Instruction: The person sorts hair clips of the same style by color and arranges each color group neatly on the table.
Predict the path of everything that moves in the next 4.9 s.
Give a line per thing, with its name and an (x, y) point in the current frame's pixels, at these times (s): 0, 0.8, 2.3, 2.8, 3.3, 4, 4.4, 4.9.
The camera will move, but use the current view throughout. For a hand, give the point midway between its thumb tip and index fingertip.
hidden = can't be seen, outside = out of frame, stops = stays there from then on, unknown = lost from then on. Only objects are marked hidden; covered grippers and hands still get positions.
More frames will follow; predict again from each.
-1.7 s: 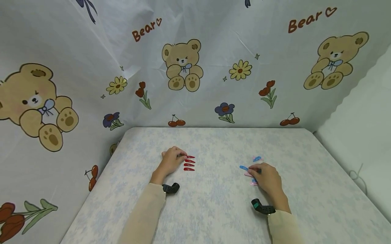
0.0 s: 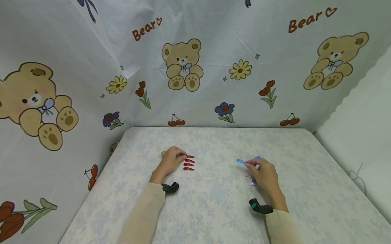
blue snap hair clip: (241, 161) (226, 158) (196, 163) (189, 170) (188, 172) stops
right hand: (250, 165) (234, 161) (202, 166) (195, 172) (194, 175) (194, 175) (194, 175) (195, 170)

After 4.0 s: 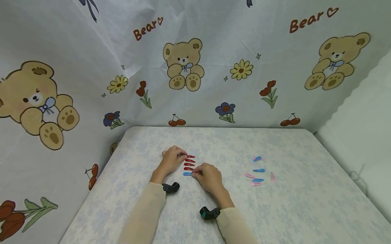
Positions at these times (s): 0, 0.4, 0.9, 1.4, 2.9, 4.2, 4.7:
right hand: (195, 175) (194, 175) (196, 170) (213, 159) (267, 178) (265, 181) (265, 182)

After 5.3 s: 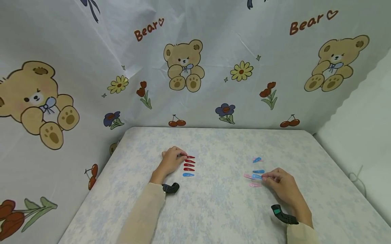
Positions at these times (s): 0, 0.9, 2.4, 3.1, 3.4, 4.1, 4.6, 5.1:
blue snap hair clip: (258, 176) (235, 162) (192, 176) (187, 179) stops
right hand: (266, 178) (243, 166) (198, 178) (194, 181) (194, 181) (194, 182) (197, 177) (213, 169)

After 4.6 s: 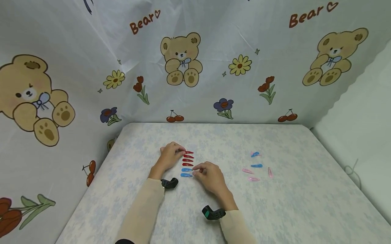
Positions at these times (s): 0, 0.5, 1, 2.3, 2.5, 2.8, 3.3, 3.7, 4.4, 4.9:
right hand: (195, 173) (212, 165) (237, 155) (270, 159) (271, 160) (268, 163) (266, 166) (265, 166) (266, 164) (264, 161)

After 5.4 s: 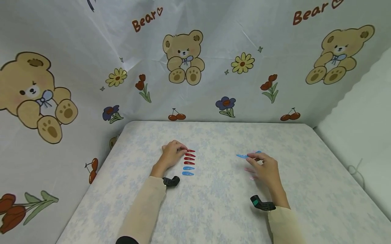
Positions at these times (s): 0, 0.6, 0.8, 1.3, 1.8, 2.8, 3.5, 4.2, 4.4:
blue snap hair clip: (242, 157) (214, 157) (207, 160) (193, 169) (188, 175) (188, 180) stops
right hand: (250, 157) (221, 158) (213, 161) (200, 170) (196, 176) (195, 181) (194, 183) (201, 174) (209, 166)

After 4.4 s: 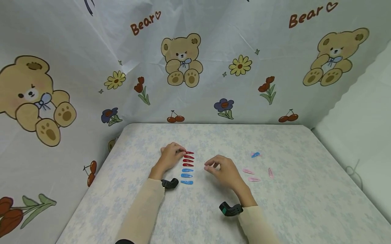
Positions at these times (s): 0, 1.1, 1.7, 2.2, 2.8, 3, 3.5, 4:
right hand: (207, 168) (258, 149) (261, 153) stops

